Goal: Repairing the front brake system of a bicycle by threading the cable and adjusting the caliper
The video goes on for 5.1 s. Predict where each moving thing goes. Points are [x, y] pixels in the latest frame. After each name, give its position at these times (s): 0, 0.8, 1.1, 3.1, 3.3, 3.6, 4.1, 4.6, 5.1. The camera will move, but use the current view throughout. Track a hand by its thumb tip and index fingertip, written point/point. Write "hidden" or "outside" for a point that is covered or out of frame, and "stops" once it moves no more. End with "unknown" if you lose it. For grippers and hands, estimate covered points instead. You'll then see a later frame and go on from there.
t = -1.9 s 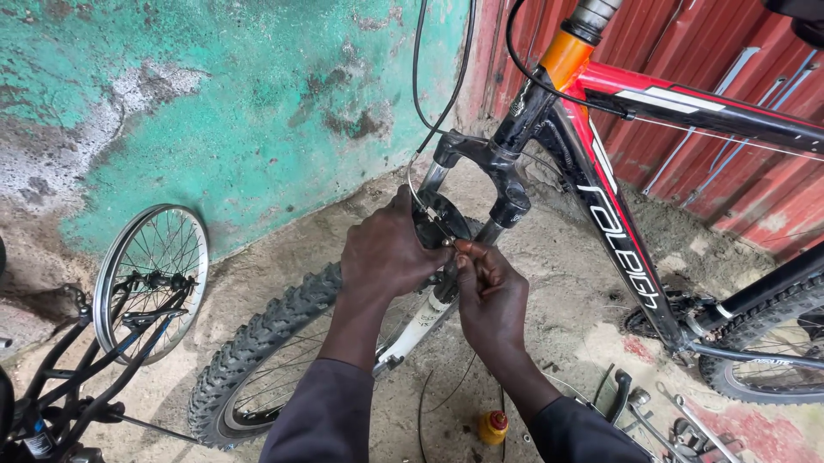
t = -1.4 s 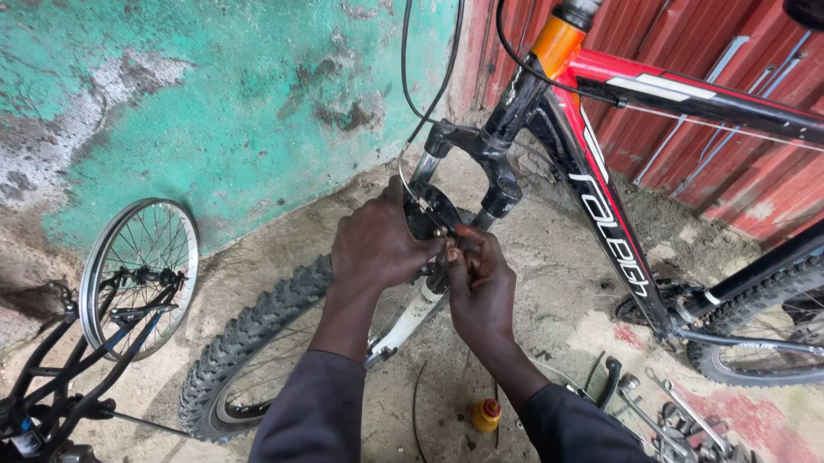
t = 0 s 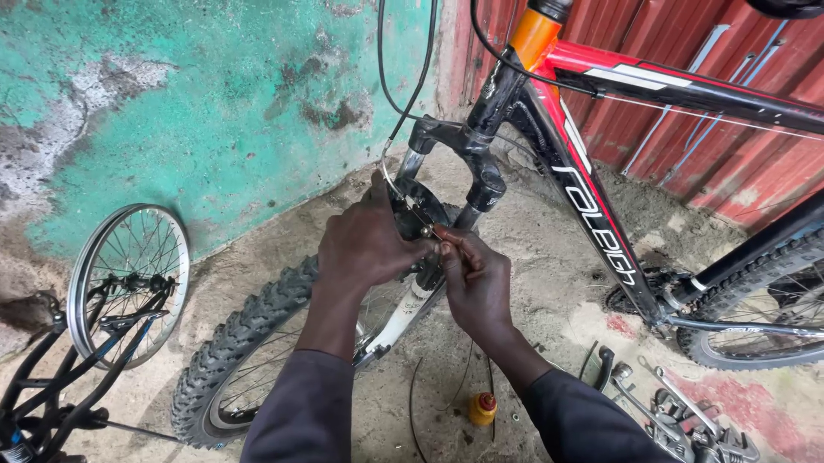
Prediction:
right hand: [449, 245]/[437, 227] [449, 245]/[434, 229] [448, 247]/[434, 230] [475, 252]/[434, 248] [432, 275]/[430, 264] [435, 255]/[426, 243] [440, 284]/[442, 268] [490, 313]/[488, 326] [504, 340]/[496, 339]

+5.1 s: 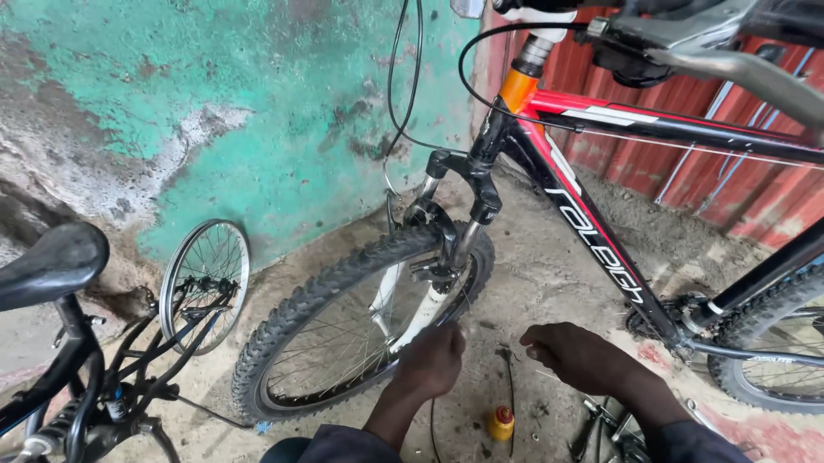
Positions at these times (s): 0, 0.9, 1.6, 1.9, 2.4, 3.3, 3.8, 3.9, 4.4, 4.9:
left hand: [449, 348]/[456, 355] [521, 376]/[472, 382] [558, 220]/[546, 212] [562, 223]/[551, 226] [565, 222]/[556, 237] [589, 268]/[584, 277] [566, 360]/[565, 352] [579, 363]/[580, 353] [598, 396]/[605, 400] [580, 411]/[586, 412]
right hand: [530, 349]/[524, 349] [553, 396]/[552, 399] [560, 365]/[562, 355] [562, 373]/[563, 357] [552, 376]/[549, 356] [590, 353]/[582, 346] [688, 365]/[673, 361] [696, 359]/[681, 365] outside outside

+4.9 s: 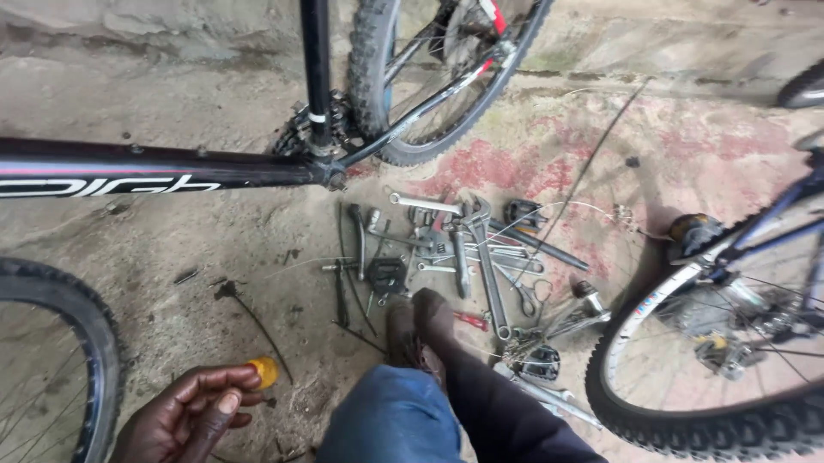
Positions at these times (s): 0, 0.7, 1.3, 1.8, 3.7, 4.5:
thin steel brake cable: hidden [336, 368] [335, 446] outside [253, 350] outside
left hand: [233, 397]/[250, 377] [252, 392]/[272, 351] [159, 452]/outside outside [46, 459]/[66, 445] outside
right hand: [413, 298]/[414, 303] [359, 368]/[350, 377] [475, 440]/[483, 446] outside [494, 233]/[499, 222] outside

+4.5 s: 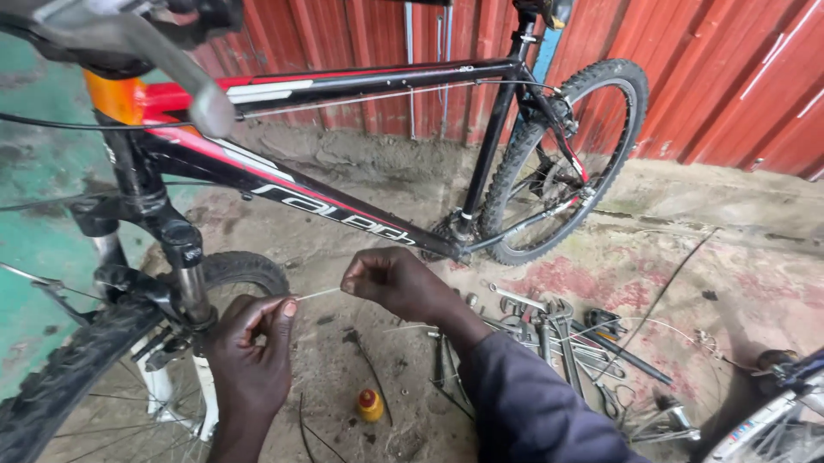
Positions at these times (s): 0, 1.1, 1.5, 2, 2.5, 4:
thin steel brake cable: [319, 293] [282, 230] [288, 182] [304, 180] hidden [345, 175]
left hand: [287, 306]/[296, 301] [184, 223]/[230, 216] [153, 234]/[176, 221] [151, 256]/[170, 227] outside unknown
right hand: [343, 288]/[350, 296] [349, 233]/[344, 230] [348, 211]/[349, 201] [357, 209]/[349, 203] unknown

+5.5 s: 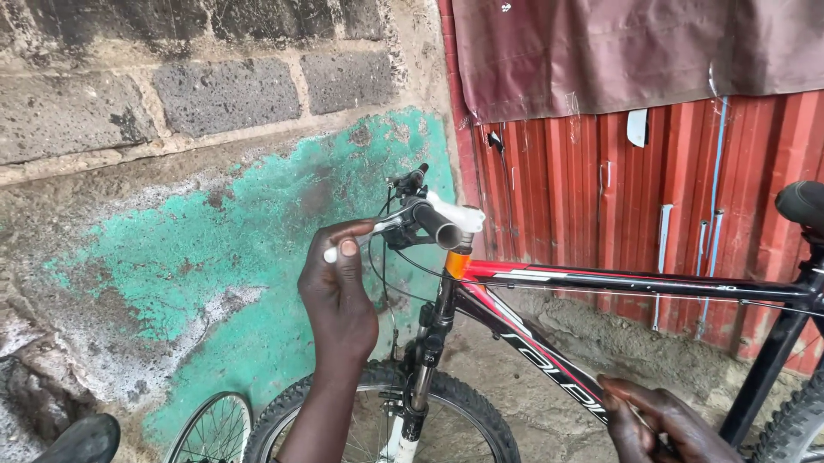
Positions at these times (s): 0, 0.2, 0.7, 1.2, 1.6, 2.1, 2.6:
red and black Raleigh bicycle: [521, 345] [529, 343] [532, 335] [542, 341] [551, 338] [559, 342] [563, 353]
thin steel brake cable: [579, 367] [587, 369] [524, 297] [505, 271] [505, 257] [505, 249] [451, 253]
left hand: [345, 241]/[372, 231] [351, 243]/[376, 234] [346, 249]/[367, 247] [346, 248]/[361, 249] stops
right hand: [613, 395]/[605, 378] [618, 400]/[613, 384] [558, 314]/[550, 310] [534, 284]/[532, 278] [538, 274]/[531, 272] [532, 262]/[530, 270] [466, 260]/[475, 274]

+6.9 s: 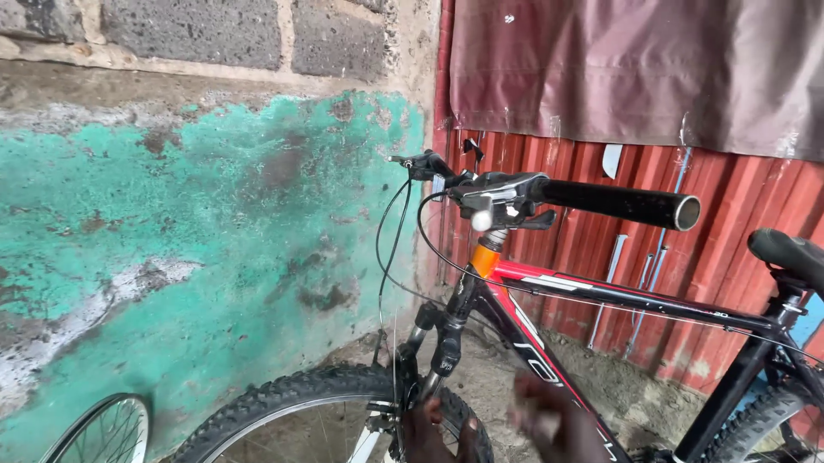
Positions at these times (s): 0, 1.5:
left hand: [471, 417]/[444, 402] [468, 407]/[472, 411]
right hand: [508, 380]/[516, 357] [462, 219]/[507, 177]

